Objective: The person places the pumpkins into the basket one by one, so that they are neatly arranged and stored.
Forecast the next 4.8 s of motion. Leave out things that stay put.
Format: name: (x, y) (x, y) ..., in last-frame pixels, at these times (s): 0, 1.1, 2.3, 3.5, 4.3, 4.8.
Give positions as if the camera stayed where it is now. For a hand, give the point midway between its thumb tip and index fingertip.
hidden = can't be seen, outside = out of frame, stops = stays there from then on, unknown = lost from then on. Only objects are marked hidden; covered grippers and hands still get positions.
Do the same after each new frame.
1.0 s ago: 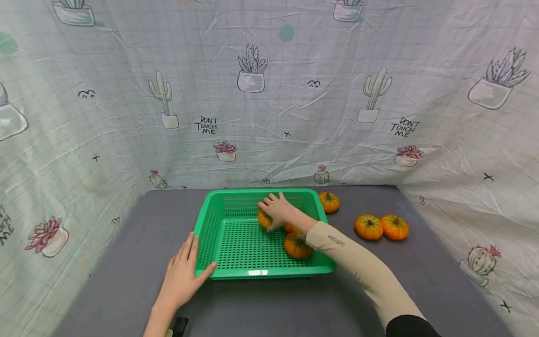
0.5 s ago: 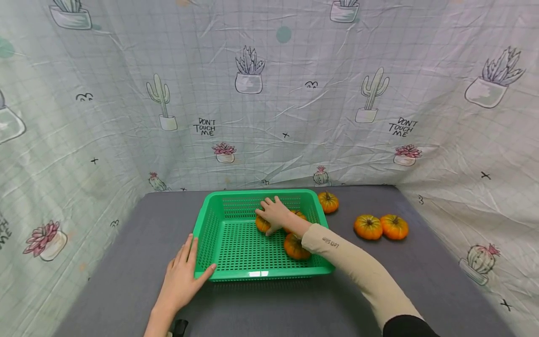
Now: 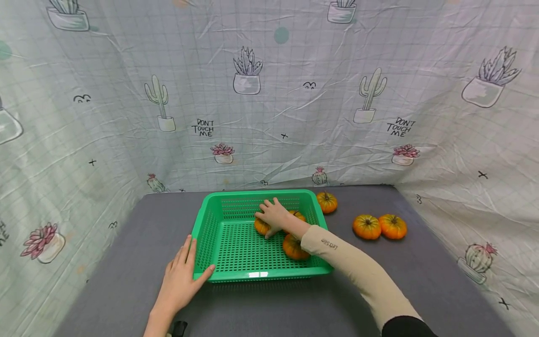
right hand: (258, 228) (277, 206) (368, 224) (364, 224) stops

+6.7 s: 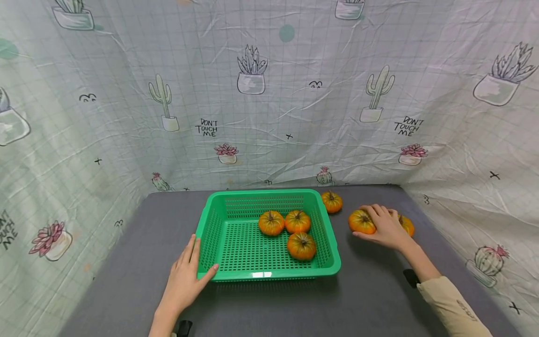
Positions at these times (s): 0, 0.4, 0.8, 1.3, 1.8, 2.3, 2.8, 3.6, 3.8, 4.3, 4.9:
small orange pumpkin: (363, 223) (356, 222) (347, 221) (331, 222) (314, 223) (299, 227) (280, 230) (264, 239) (264, 241) (266, 244) (271, 245)
right hand: (355, 223) (348, 222) (340, 222) (323, 223) (307, 225) (292, 229) (271, 231) (257, 243) (258, 246) (260, 247) (263, 248)

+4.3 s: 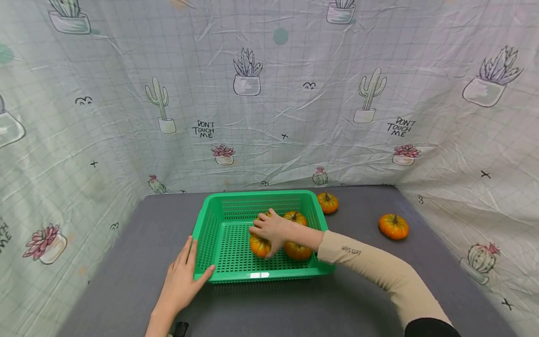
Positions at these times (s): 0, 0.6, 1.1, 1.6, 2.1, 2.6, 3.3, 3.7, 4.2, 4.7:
right hand: (257, 246) (260, 248) (262, 253) (260, 246) (278, 223) (332, 221) (393, 207) (391, 217) (389, 223) (386, 224)

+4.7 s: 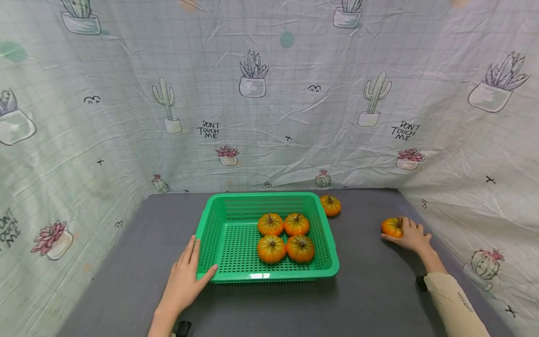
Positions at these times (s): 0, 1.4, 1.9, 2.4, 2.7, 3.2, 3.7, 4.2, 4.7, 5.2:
small orange pumpkin: (395, 229) (394, 230) (393, 229) (385, 228) (379, 228) (370, 227) (361, 223) (343, 219) (324, 219) (305, 218)
right hand: (390, 228) (389, 227) (387, 227) (378, 227) (372, 227) (363, 227) (352, 222) (335, 219) (314, 221) (297, 217)

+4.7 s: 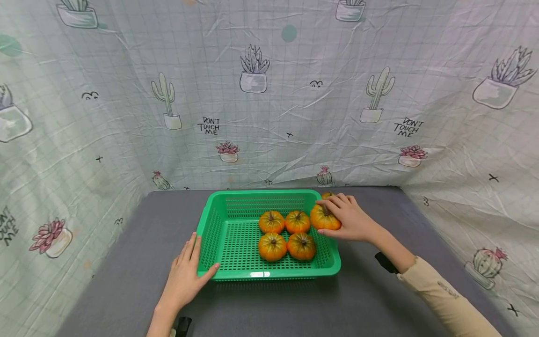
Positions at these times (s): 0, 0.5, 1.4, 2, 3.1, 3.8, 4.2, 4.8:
small orange pumpkin: (326, 217) (307, 216) (274, 205) (251, 212) (245, 217) (245, 220) (245, 222) (246, 225)
right hand: (316, 219) (298, 215) (263, 205) (243, 215) (236, 216) (237, 219) (236, 222) (237, 224)

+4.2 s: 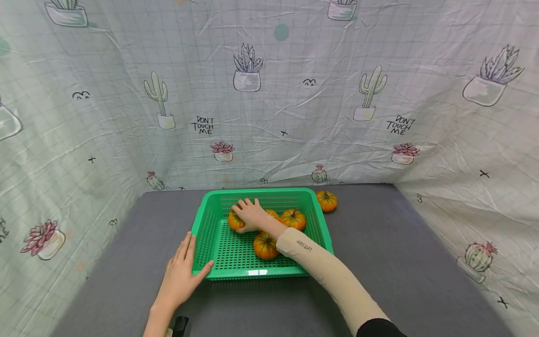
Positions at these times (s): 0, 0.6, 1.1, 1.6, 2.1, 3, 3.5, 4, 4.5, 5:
right hand: (231, 221) (232, 224) (231, 223) (230, 220) (242, 211) (298, 194) (317, 192) stops

